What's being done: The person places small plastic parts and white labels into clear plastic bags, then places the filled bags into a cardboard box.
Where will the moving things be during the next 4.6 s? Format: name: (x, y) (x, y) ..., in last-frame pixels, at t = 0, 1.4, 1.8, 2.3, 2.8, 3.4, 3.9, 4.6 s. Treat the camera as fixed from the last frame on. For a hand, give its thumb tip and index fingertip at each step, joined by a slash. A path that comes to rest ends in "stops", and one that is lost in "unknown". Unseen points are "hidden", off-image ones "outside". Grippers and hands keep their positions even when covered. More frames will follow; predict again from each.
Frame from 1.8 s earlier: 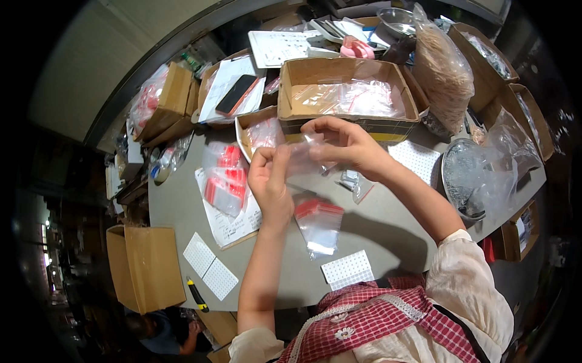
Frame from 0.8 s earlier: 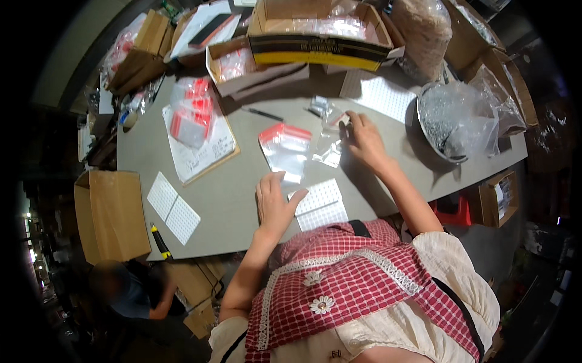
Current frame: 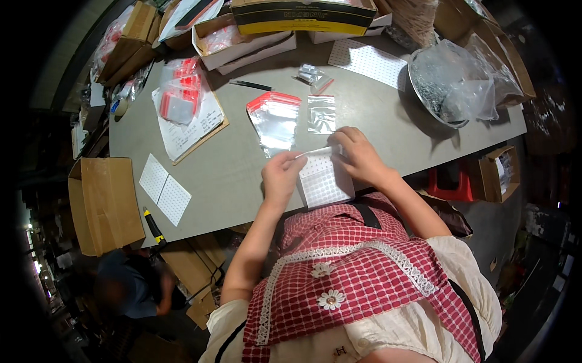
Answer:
white sticker label sheet: (325, 176) (324, 175) (329, 183) (338, 176) (347, 184) (362, 183) (364, 183) (366, 185)
stack of clear red-topped zip bags: (275, 123) (275, 123) (277, 124) (298, 124) stops
small clear zip bag: (321, 114) outside hidden hidden hidden hidden hidden hidden
left hand: (303, 160)/(301, 155) (297, 163)/(296, 162) (302, 172)/(301, 172) (310, 155)/(312, 157) (322, 154)/(327, 159) (351, 156)/(351, 152) (353, 159)/(352, 155) (355, 166)/(356, 161)
right hand: (336, 156)/(332, 142) outside (292, 157)/(274, 124) (338, 146)/(330, 129) (340, 165)/(331, 154) (367, 120)/(375, 116) (346, 116)/(356, 100) (366, 117)/(372, 108)

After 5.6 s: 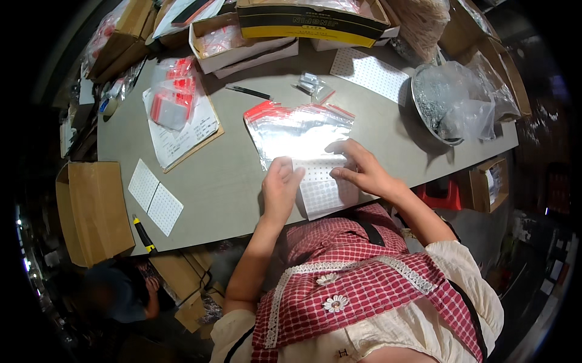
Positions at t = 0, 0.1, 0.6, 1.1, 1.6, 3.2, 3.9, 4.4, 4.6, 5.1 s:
white sticker label sheet: (326, 188) (324, 188) (331, 198) (320, 197) (318, 201) (360, 201) (357, 202) (355, 200) (345, 197) (340, 201)
bunch of clear labeled zip bags: hidden hidden hidden hidden hidden (373, 135) (356, 134) (368, 140) (379, 135) (379, 135)
left hand: (299, 166)/(298, 164) (310, 170)/(307, 165) (312, 174)/(313, 169) (309, 176)/(307, 170) (305, 174)/(307, 173) (354, 178)/(350, 173) (351, 183)/(345, 179) (347, 181)/(341, 177) (335, 178)/(329, 176) (332, 179)/(329, 173)
right hand: (333, 175)/(329, 150) (334, 175)/(332, 154) (348, 175)/(350, 178) (345, 177)/(342, 167) (338, 187)/(335, 182) (352, 136)/(349, 124) (360, 122)/(359, 113) (363, 143)/(357, 130) (368, 156)/(365, 143) (355, 184)/(348, 172)

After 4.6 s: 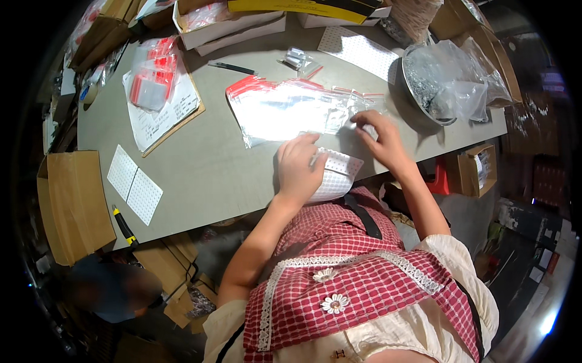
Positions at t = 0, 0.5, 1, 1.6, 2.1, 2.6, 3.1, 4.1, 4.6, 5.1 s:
white sticker label sheet: (336, 176) (330, 180) (333, 176) (351, 186) (352, 184) (341, 179) (332, 178) (303, 173) (314, 178) (318, 178)
bunch of clear labeled zip bags: (366, 111) (366, 111) (366, 111) (366, 111) (366, 111) (366, 111) (366, 111) (366, 111) (378, 107) (377, 108)
left hand: (325, 156)/(318, 153) (321, 157)/(318, 151) (322, 154)/(318, 147) (339, 165)/(334, 161) (340, 165)/(334, 159) (329, 153)/(323, 148) (319, 151)/(312, 147) (279, 146)/(277, 154) (286, 154)/(285, 156) (303, 150)/(303, 152)
right hand: (360, 134)/(356, 120) (346, 162)/(338, 149) (343, 151)/(339, 144) (336, 114)/(337, 113) (328, 116)/(330, 109) (330, 111)/(329, 100) (331, 107)/(346, 78) (338, 137)/(338, 130) (348, 106)/(356, 98) (324, 152)/(322, 141)

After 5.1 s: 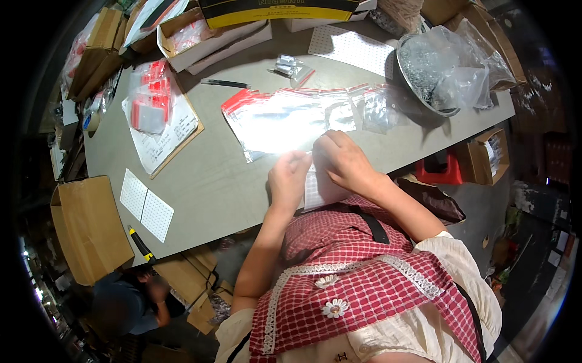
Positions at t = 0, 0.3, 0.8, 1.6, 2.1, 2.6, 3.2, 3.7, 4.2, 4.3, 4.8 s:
white sticker label sheet: (322, 185) (326, 187) (331, 182) (340, 180) (338, 180) (342, 182) (349, 179) (333, 180) (332, 176) stops
bunch of clear labeled zip bags: (376, 107) (376, 107) (376, 107) (376, 107) (376, 107) (366, 105) (333, 107) (319, 14) outside outside outside
left hand: (305, 158)/(305, 159) (306, 160)/(310, 161) (308, 159)/(309, 160) (321, 151)/(317, 150) (316, 153)/(313, 151) (322, 157)/(319, 157) (335, 158)/(333, 153) (308, 162)/(309, 158) (306, 162)/(307, 157) (307, 161)/(308, 157) (311, 166)/(313, 161)
right hand: (324, 159)/(320, 149) (327, 165)/(316, 154) (313, 113)/(314, 109) (319, 108)/(325, 98) (311, 112)/(307, 96) (386, 104)/(398, 90) (341, 105)/(345, 82) (333, 12)/(328, 8) outside outside outside

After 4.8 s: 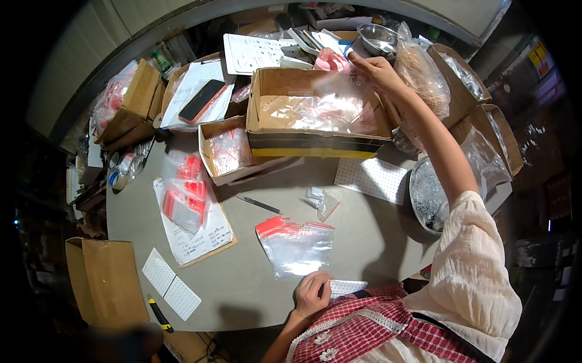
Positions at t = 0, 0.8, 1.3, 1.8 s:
white sticker label sheet: (346, 289) (342, 291) (331, 301) (326, 311)
left hand: (327, 281)/(329, 278) (320, 280)/(318, 278) (321, 289)/(317, 283) (310, 294)/(311, 287)
right hand: (348, 55)/(350, 77) (345, 260)/(337, 240) (340, 295)/(338, 277) (338, 295)/(342, 290)

